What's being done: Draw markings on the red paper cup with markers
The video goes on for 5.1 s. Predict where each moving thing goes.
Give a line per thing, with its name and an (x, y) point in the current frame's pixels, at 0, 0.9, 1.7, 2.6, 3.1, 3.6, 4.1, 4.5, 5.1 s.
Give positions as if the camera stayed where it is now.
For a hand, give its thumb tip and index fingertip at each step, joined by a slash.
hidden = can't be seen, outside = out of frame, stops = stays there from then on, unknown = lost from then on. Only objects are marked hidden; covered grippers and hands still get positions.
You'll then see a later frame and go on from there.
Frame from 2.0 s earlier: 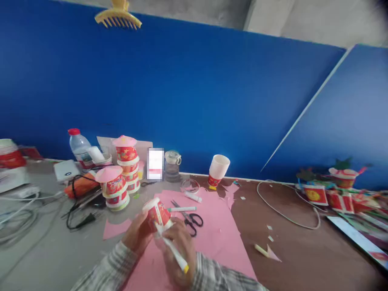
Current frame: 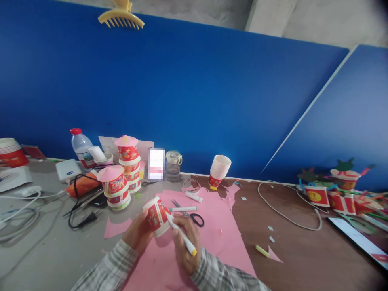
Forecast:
white marker with yellow end: (183, 237) (177, 250) (172, 255) (184, 236) (188, 242) (185, 241) (185, 240) (185, 241) (177, 257)
right hand: (176, 229)/(174, 223) (169, 243)/(165, 239) (163, 249)/(160, 245) (177, 229)/(173, 223) (180, 236)/(178, 230) (178, 237)/(176, 231) (178, 236)/(176, 230) (178, 236)/(176, 229) (168, 253)/(164, 244)

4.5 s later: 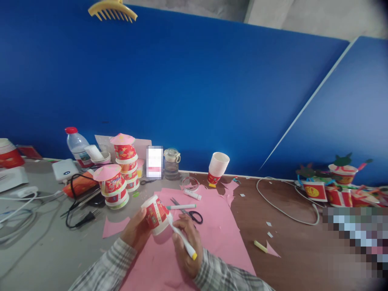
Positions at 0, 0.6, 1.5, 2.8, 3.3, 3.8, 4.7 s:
white marker with yellow end: (183, 238) (175, 255) (179, 249) (175, 257) (184, 242) (174, 259) hidden
right hand: (176, 234)/(174, 227) (166, 251)/(162, 243) (171, 243)/(168, 237) (166, 252)/(162, 246) (176, 235)/(173, 232) (165, 254)/(162, 248) unknown

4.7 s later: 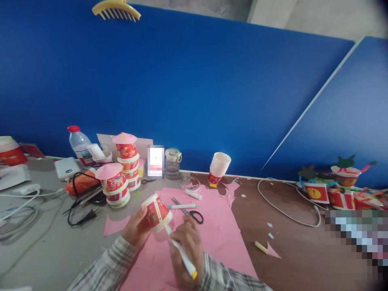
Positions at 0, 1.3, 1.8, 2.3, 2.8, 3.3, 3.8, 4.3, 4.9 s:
white marker with yellow end: hidden (182, 238) (184, 240) (180, 241) (176, 242) (182, 240) (173, 243) (183, 241) (183, 238)

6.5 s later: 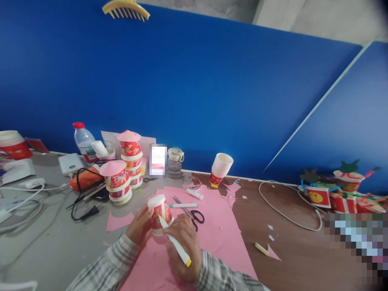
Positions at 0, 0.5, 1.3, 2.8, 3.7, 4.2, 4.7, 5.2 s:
white marker with yellow end: (176, 243) (175, 244) (183, 238) (176, 248) (176, 249) (183, 243) (175, 252) (183, 247)
left hand: (154, 208)/(158, 198) (153, 208)/(158, 199) (146, 202)/(155, 198) stops
right hand: (169, 243)/(163, 234) (168, 243)/(162, 234) (175, 235)/(172, 232) (167, 249)/(163, 240) (166, 247)/(161, 239) (174, 236)/(172, 236) (165, 252)/(161, 242) (174, 237)/(171, 241)

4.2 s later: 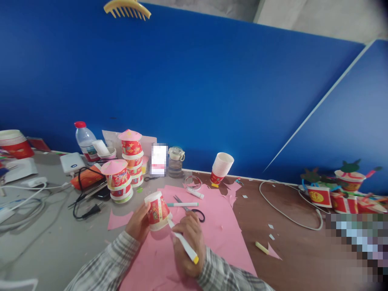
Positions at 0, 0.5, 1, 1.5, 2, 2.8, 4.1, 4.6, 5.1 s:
white marker with yellow end: (184, 242) (176, 250) (184, 245) (182, 251) (175, 252) (178, 256) (184, 231) (183, 232) (184, 234)
right hand: (175, 234)/(173, 234) (166, 250)/(162, 240) (175, 235)/(172, 239) (172, 244)/(168, 242) (166, 248)/(162, 243) (167, 250)/(163, 246) (178, 232)/(174, 222) stops

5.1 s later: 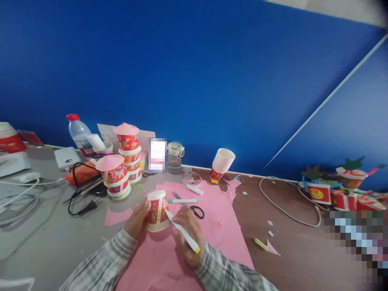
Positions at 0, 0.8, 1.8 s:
white marker with yellow end: (183, 232) (186, 237) (185, 219)
right hand: (177, 229)/(173, 222) (175, 231)/(173, 230) (179, 216)/(176, 215)

